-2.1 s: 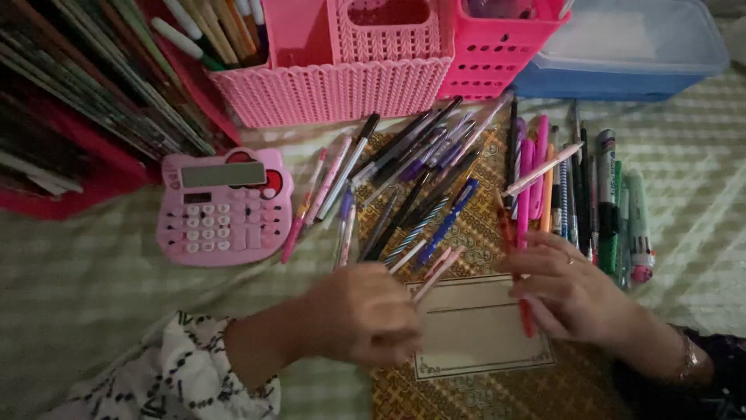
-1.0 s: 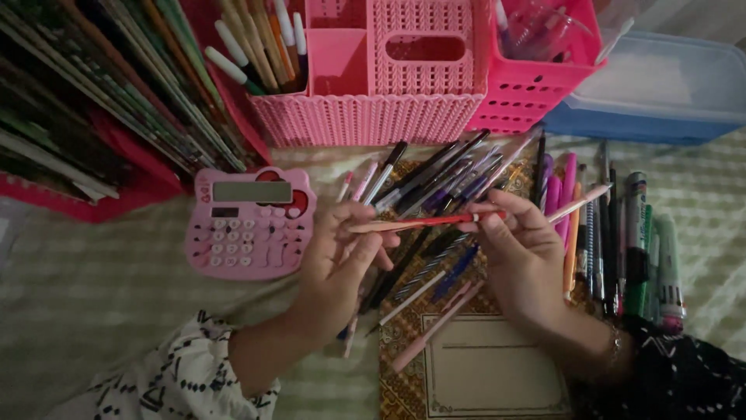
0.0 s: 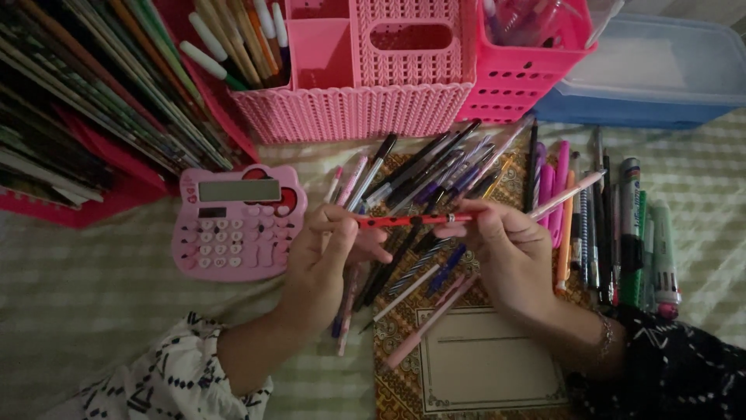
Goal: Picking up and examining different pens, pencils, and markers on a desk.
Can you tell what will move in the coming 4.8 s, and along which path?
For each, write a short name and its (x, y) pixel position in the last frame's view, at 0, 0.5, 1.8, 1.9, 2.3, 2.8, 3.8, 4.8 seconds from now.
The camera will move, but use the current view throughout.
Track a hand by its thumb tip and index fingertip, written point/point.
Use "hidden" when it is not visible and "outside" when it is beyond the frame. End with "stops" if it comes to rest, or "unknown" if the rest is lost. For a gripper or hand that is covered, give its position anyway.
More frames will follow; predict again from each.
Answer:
red pen with black spots: (406, 220) (435, 234) (447, 239) stops
left hand: (345, 222)/(358, 229) (390, 257)/(396, 253) (407, 298)/(411, 282) (409, 299)/(412, 283) (414, 306)/(412, 289) (411, 300)/(417, 280) (411, 311)/(420, 258) (412, 310)/(421, 280)
right hand: (491, 214)/(464, 206) (495, 210)/(486, 190) (457, 246)/(490, 181) (458, 246)/(491, 183) (451, 251)/(485, 180) (455, 249)/(490, 182) (452, 251)/(494, 185) (448, 255)/(488, 184)

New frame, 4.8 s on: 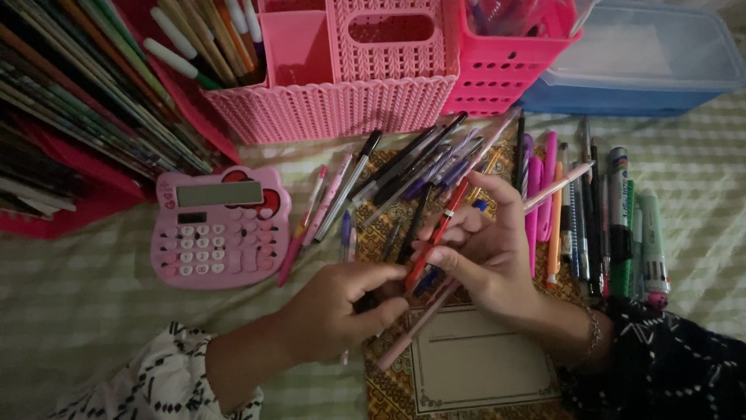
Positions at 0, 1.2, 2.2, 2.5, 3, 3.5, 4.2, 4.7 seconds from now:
left hand: (400, 311)/(409, 278) (398, 319)/(408, 270) (401, 318)/(409, 279) (402, 319)/(410, 278) (397, 320)/(407, 283) (399, 322)/(410, 274) (399, 314)/(401, 296) (395, 318)/(403, 290)
right hand: (435, 252)/(473, 178) (441, 252)/(475, 172) (434, 261)/(473, 177) (433, 264)/(469, 177) (436, 261)/(465, 180) (440, 254)/(477, 172) (446, 250)/(487, 174) (449, 256)/(489, 175)

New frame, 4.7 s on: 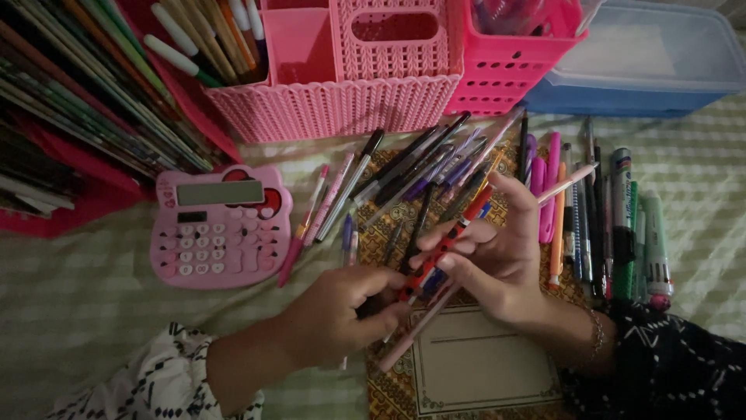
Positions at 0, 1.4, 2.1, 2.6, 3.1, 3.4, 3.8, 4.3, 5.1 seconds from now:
red pen with black spots: (443, 247) (444, 248) (441, 251) (441, 247) (435, 246) (437, 239) (434, 234) (397, 229) (378, 252)
left hand: (396, 320)/(403, 292) (402, 324)/(404, 304) (403, 331)/(409, 300) (401, 324)/(411, 296) (401, 319)/(406, 281) (399, 331)/(410, 290) (391, 291)/(407, 249) (347, 241)/(354, 220) (341, 270)/(352, 254)
right hand: (451, 258)/(492, 177) (444, 263)/(488, 181) (438, 264)/(482, 180) (439, 259)/(486, 178) (433, 261)/(482, 174) (438, 251)/(486, 171) (474, 213)/(508, 172) (449, 233)/(451, 210) (421, 257)/(405, 249)

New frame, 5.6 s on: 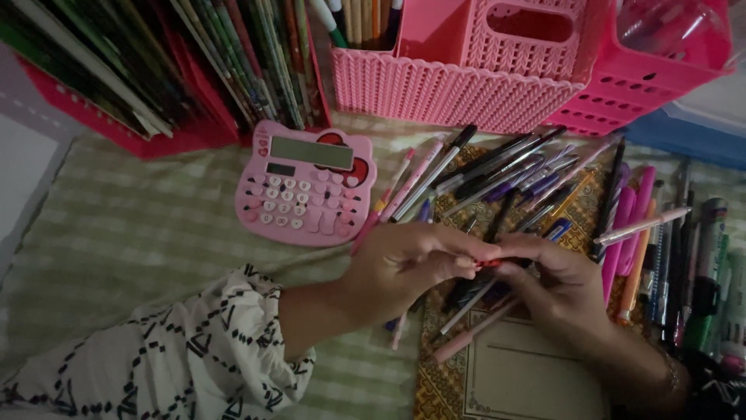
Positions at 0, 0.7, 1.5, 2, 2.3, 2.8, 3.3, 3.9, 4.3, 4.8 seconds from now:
red pen with black spots: (485, 264) (484, 280) (500, 285) (525, 252) (530, 257) (537, 264) (539, 267) (541, 266) (534, 277) (521, 282)
left hand: (465, 267)/(481, 253) (468, 280)/(486, 270) (481, 286)/(512, 264) (479, 293)/(520, 238) (477, 290)/(522, 241) (478, 296)/(528, 269) (479, 295)/(528, 271) (472, 299)/(524, 260) stops
right hand: (504, 272)/(497, 249) (499, 282)/(506, 266) (503, 271)/(505, 260) (513, 259)/(514, 245) (518, 260)/(514, 248) (526, 261)/(508, 246) (521, 265)/(508, 247) (514, 270)/(507, 262) (505, 275)/(505, 259) (500, 278)/(506, 262)

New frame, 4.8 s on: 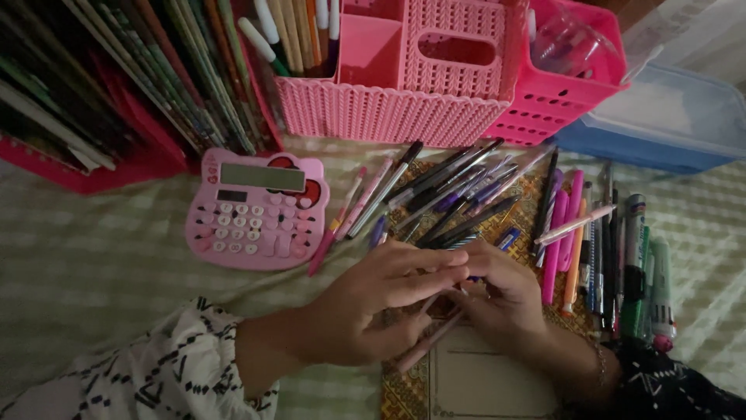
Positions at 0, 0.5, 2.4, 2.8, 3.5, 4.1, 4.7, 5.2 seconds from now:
red pen with black spots: (462, 289) (457, 302) hidden (287, 33) stops
left hand: (414, 316)/(458, 272) (429, 327)/(464, 281) (418, 378)/(423, 354) (422, 375)/(420, 357) (417, 307)/(428, 273) (379, 262)/(406, 215) (403, 275)/(418, 248) (403, 276)/(415, 249)
right hand: (445, 287)/(448, 272) (444, 288)/(454, 273) (271, 3)/outside (499, 63)/(506, 52) (605, 245)/(612, 235) (669, 217)/(671, 203) (663, 213)/(662, 193) (614, 212)/(626, 192)

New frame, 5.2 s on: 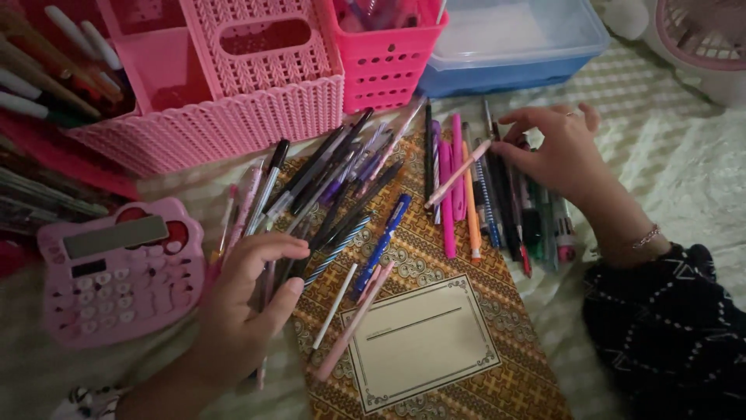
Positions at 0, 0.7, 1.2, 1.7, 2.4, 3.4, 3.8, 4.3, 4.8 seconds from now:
black pencil with white lettering: (504, 198) (505, 203) (527, 156) (344, 252) (313, 300) (295, 242) (308, 243) (310, 243) (319, 252)
left hand: (296, 283)/(298, 252) (304, 288)/(306, 258) (306, 290)/(308, 262) (299, 304)/(310, 246) (235, 261)/(260, 244) (251, 266)/(265, 244) (273, 276)/(282, 248) (267, 278)/(282, 246) (269, 275)/(288, 254)
right hand: (495, 150)/(501, 127) (494, 173)/(504, 116) (532, 139)/(543, 83) (361, 214)/(343, 142) (324, 303)/(303, 281) (371, 213)/(357, 209) (351, 234)/(357, 202) (344, 238)/(361, 195) (338, 258)/(329, 238)

